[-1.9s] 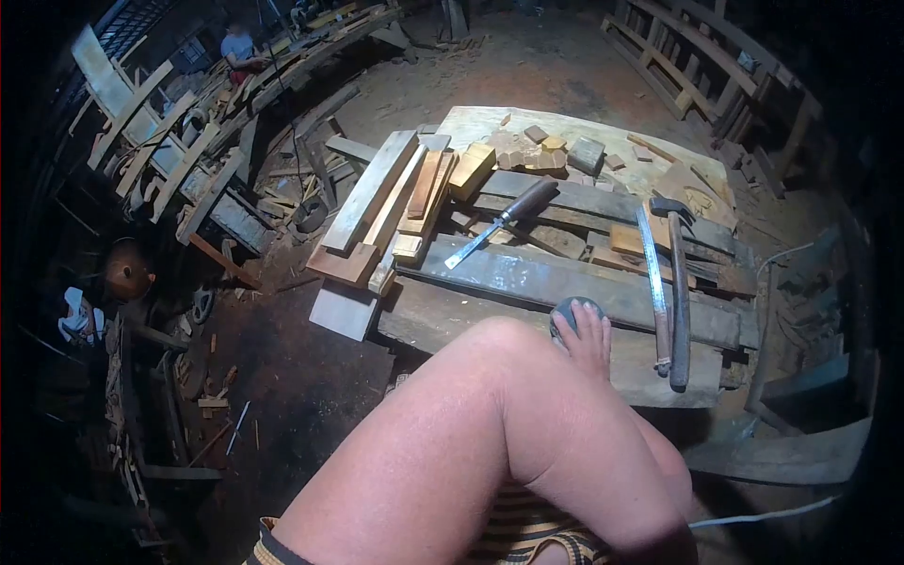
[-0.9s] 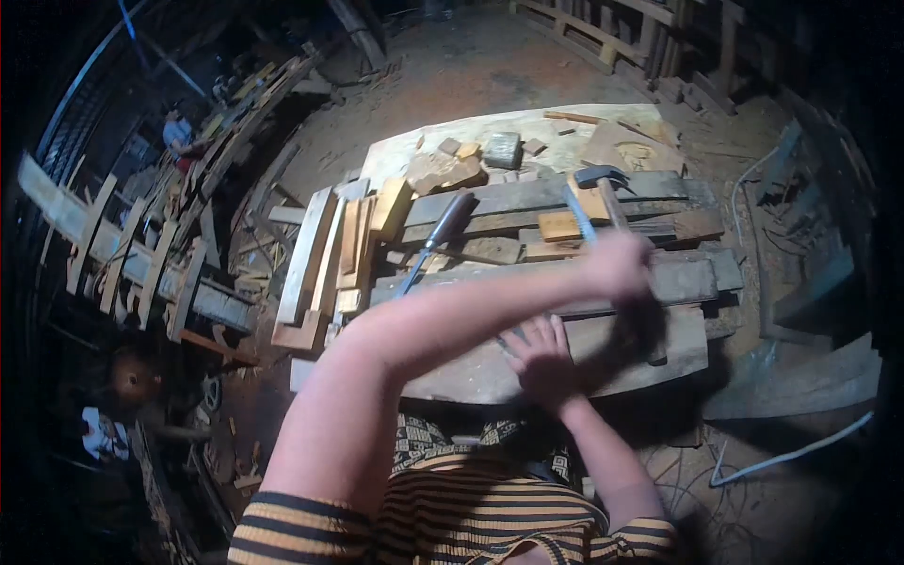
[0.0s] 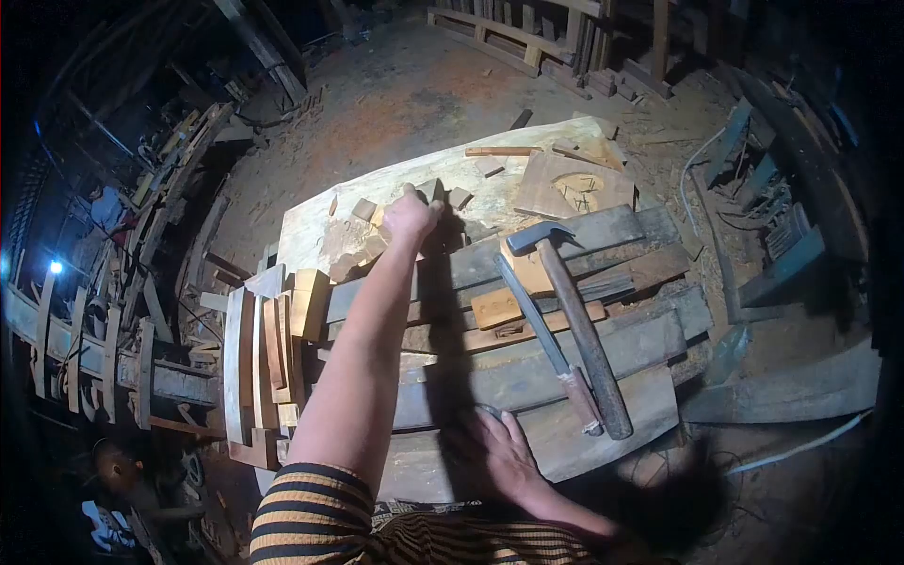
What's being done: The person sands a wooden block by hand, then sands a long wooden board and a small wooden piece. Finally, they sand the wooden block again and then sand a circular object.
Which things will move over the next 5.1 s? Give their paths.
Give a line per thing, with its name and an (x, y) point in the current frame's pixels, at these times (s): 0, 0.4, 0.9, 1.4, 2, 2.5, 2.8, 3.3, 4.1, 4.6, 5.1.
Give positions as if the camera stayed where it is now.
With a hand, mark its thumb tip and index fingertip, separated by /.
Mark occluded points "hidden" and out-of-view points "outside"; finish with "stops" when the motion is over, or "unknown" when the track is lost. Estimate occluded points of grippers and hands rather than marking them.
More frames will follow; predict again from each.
grey-brown wooden block: (428, 195) (413, 302) (412, 413) (418, 419) (423, 399) (419, 404) (421, 397) (420, 400) (416, 411) (413, 421) (424, 424)
round grey sanding disc: (483, 424) (471, 434) (425, 391) (423, 386) (397, 467) (414, 459) (406, 435) (397, 443) (425, 413) (446, 392) (429, 420)
left hand: (440, 205)/(412, 196) (372, 305)/(420, 299) (381, 405)/(423, 401) (388, 412)/(428, 407) (389, 413)/(409, 409) (385, 417)/(424, 409) (384, 419)/(414, 405) (381, 421)/(411, 404) (390, 414)/(424, 401) (425, 448)/(425, 419) (442, 442)/(428, 413)
right hand: (466, 459)/(454, 433) (466, 463)/(453, 437) (421, 419)/(413, 392) (417, 404)/(412, 381) (393, 487)/(375, 466) (412, 476)/(399, 451) (401, 453)/(391, 425) (392, 463)/(380, 436) (417, 438)/(409, 411) (443, 408)/(437, 381) (423, 453)/(410, 424)

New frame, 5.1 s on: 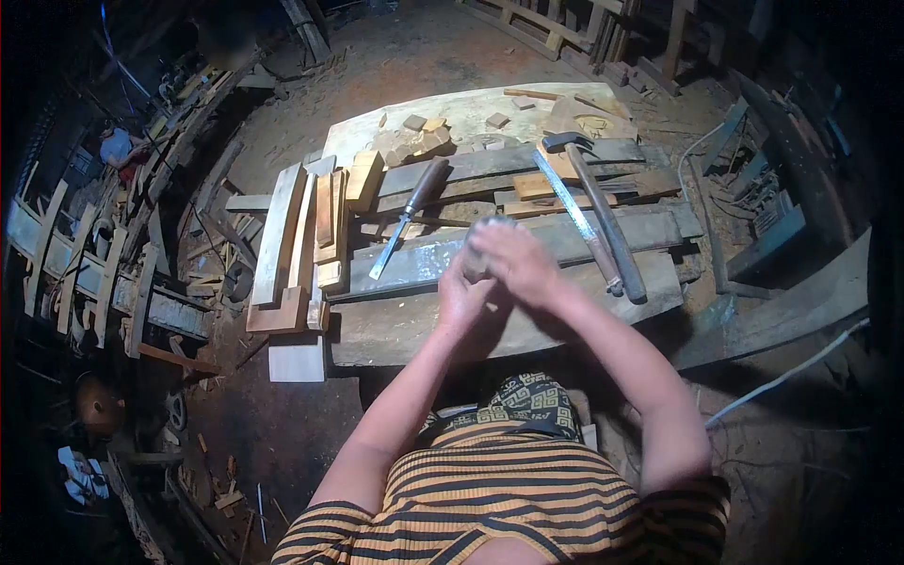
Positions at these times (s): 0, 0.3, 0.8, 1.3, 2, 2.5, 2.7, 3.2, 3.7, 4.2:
grey-brown wooden block: (476, 261) (480, 251) (487, 235) (478, 254) (473, 257) (460, 271) (459, 271) (480, 249) (446, 254) hidden
round grey sanding disc: (493, 234) (477, 263) (473, 260) (499, 224) (465, 296) (479, 249) (482, 251) (495, 213) (446, 282) (441, 264)
left hand: (492, 277)/(479, 254) (488, 273)/(478, 257) (488, 274)/(482, 257) (486, 267)/(476, 251) (439, 268)/(452, 264) (445, 252)/(462, 257) (443, 255)/(459, 257) (452, 252)/(468, 262) (416, 262)/(449, 263) (414, 266)/(442, 261)
right hand: (484, 267)/(473, 243) (474, 286)/(459, 261) (473, 278)/(461, 257) (487, 245)/(478, 234) (462, 319)/(448, 292) (475, 282)/(463, 254) (473, 281)/(463, 253) (496, 221)/(483, 208) (445, 307)/(431, 284) (439, 287)/(428, 273)

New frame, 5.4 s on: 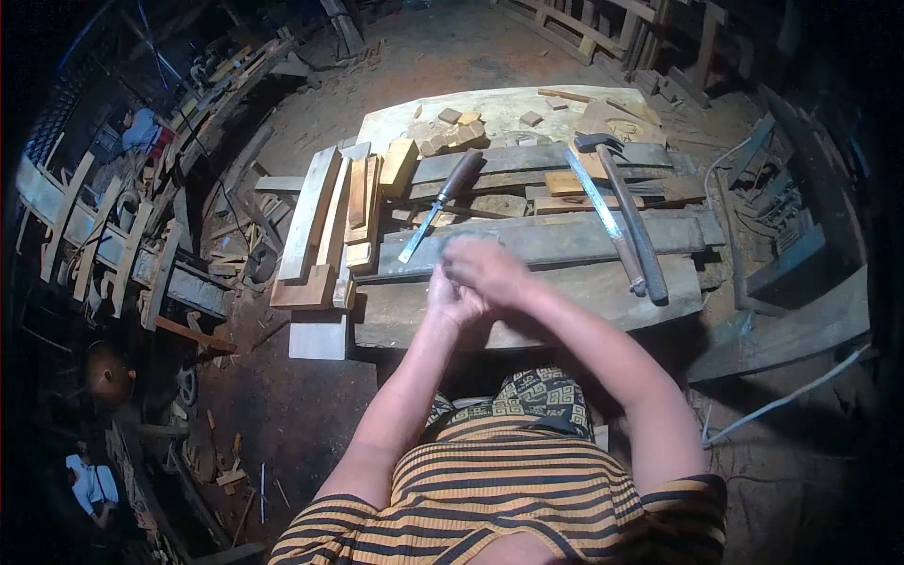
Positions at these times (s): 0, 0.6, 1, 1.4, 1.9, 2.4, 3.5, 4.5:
grey-brown wooden block: hidden (466, 264) (470, 251) (474, 239) (472, 250) (470, 263) hidden (466, 259)
round grey sanding disc: (469, 250) (483, 250) (461, 250) (466, 262) (475, 236) (489, 227) (460, 282) (483, 232)
left hand: (440, 253)/(468, 248) (443, 251)/(474, 249) (443, 254)/(471, 252) (442, 254)/(473, 252) (473, 258)/(466, 245) (489, 277)/(477, 256) (432, 258)/(460, 257) (434, 257)/(451, 264)
right hand: (458, 273)/(449, 258) (479, 266)/(471, 249) (457, 261)/(451, 247) (465, 275)/(454, 260) (475, 250)/(464, 229) (473, 256)/(466, 239) (459, 306)/(446, 281) (485, 255)/(476, 235)

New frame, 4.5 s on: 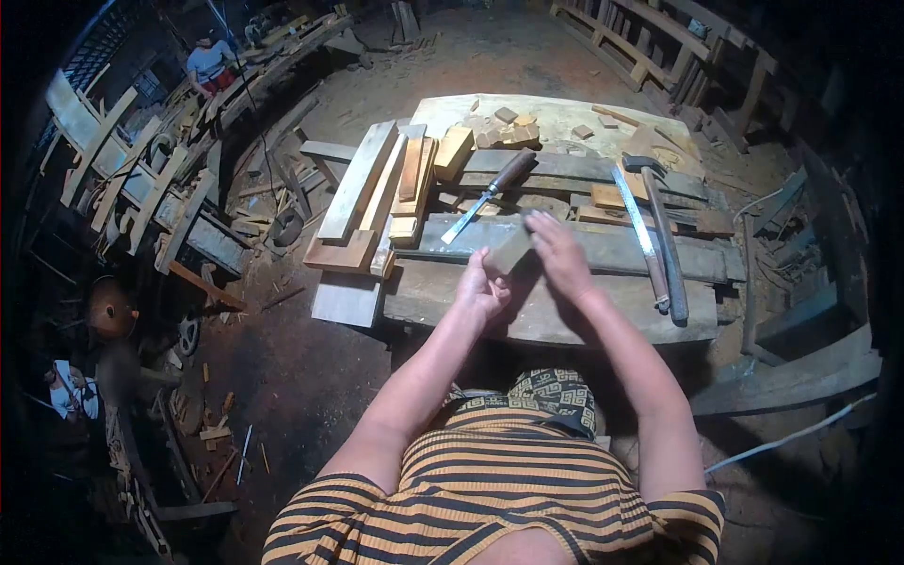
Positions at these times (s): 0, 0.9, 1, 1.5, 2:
grey-brown wooden block: (508, 250) (450, 198) stops
round grey sanding disc: (534, 225) (570, 259) stops
left hand: (479, 242)/(494, 252) (444, 200)/(443, 198) (443, 199)/(440, 195) (478, 292)/(468, 251) (481, 296)/(470, 259)
right hand: (533, 246)/(526, 226) (558, 282)/(557, 260) stops

